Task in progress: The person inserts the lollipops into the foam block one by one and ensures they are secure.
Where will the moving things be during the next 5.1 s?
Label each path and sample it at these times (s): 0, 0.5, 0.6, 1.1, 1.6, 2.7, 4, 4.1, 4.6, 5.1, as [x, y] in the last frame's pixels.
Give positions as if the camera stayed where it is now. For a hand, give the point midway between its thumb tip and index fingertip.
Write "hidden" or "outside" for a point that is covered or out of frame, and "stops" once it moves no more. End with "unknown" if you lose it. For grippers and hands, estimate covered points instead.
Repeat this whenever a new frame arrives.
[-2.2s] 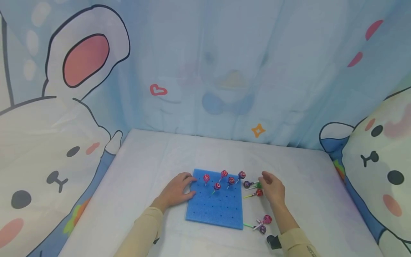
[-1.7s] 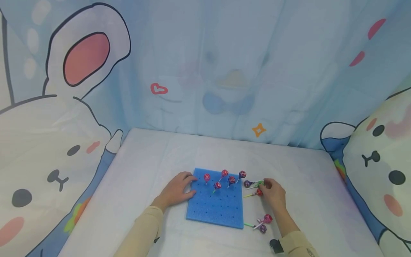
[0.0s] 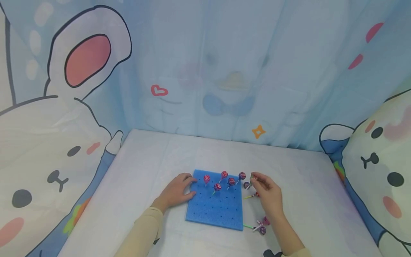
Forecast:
green-wrapped lollipop: [254, 178] [246, 185] [245, 186] [241, 188] [237, 190] stops
dark purple lollipop with white stick: [247, 186] [247, 186] [247, 186] [247, 186] [247, 186] [247, 186] [247, 186] [247, 186] [247, 185] [254, 179]
right hand: [262, 174] [255, 180] [254, 182] [248, 186] [245, 188] [247, 185] [261, 179] [260, 180] [257, 183] [263, 175]

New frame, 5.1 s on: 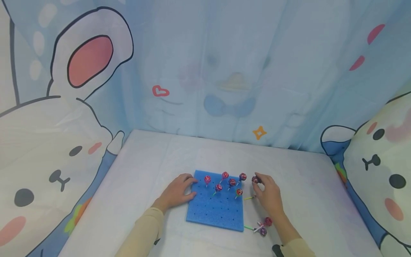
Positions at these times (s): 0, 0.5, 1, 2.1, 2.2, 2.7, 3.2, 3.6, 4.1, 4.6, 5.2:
dark purple lollipop with white stick: [255, 180] [246, 174] [219, 183] [204, 187] stops
right hand: [264, 176] [254, 171] [228, 181] [213, 184] [213, 184] [212, 184] [212, 184] [217, 181] [244, 167] [267, 172] [269, 183]

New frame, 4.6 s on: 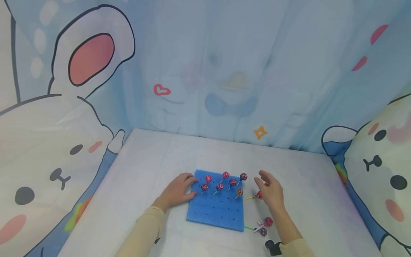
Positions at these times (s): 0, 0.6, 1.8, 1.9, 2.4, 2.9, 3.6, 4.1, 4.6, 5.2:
red lollipop with yellow stick: [259, 195] [259, 195] [264, 193] [265, 193] [265, 188] [258, 181] [223, 195] [221, 197] [221, 195] [218, 198]
right hand: [268, 172] [270, 183] [270, 190] [270, 190] [273, 183] [266, 173] [231, 192] [229, 194] stops

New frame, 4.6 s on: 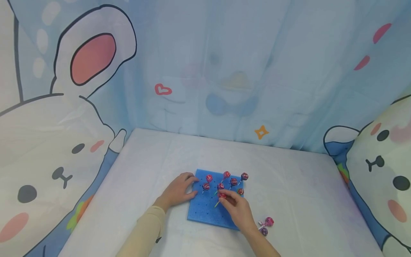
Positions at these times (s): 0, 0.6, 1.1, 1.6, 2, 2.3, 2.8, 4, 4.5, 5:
pink lollipop with white stick: [269, 222] [269, 222] [269, 222] [269, 222] [269, 222] [269, 222] [269, 222] [266, 222] [267, 221] [270, 214]
right hand: [230, 193] [227, 194] [226, 194] [227, 194] [240, 191] [253, 190] [279, 201] [276, 211] [278, 211] [279, 203]

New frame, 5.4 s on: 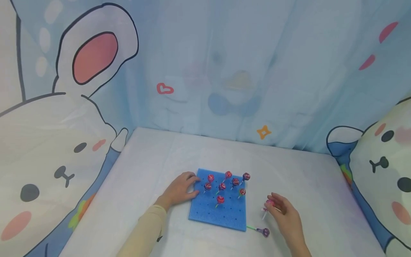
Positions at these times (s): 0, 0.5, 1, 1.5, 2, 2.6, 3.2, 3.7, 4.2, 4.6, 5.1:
pink lollipop with white stick: [270, 205] [264, 199] [254, 197] [249, 200] [248, 202] stops
right hand: [278, 194] [271, 192] [263, 190] [258, 193] [256, 196] [253, 196] [254, 196] [255, 197] [264, 202] [271, 217] [275, 231]

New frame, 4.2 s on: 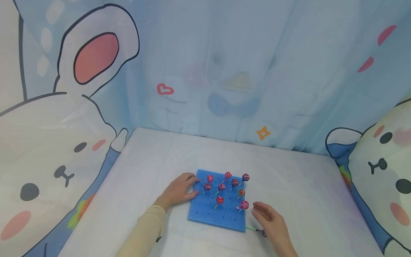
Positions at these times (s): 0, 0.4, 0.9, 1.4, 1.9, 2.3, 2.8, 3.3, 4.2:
purple lollipop with green stick: [264, 233] [264, 233] [264, 233] [265, 232] [268, 217] [257, 207] [235, 207] [231, 207] [229, 208]
right hand: [263, 203] [270, 218] [274, 232] [271, 229] [274, 212] [263, 201] [243, 203] [239, 202] [237, 204]

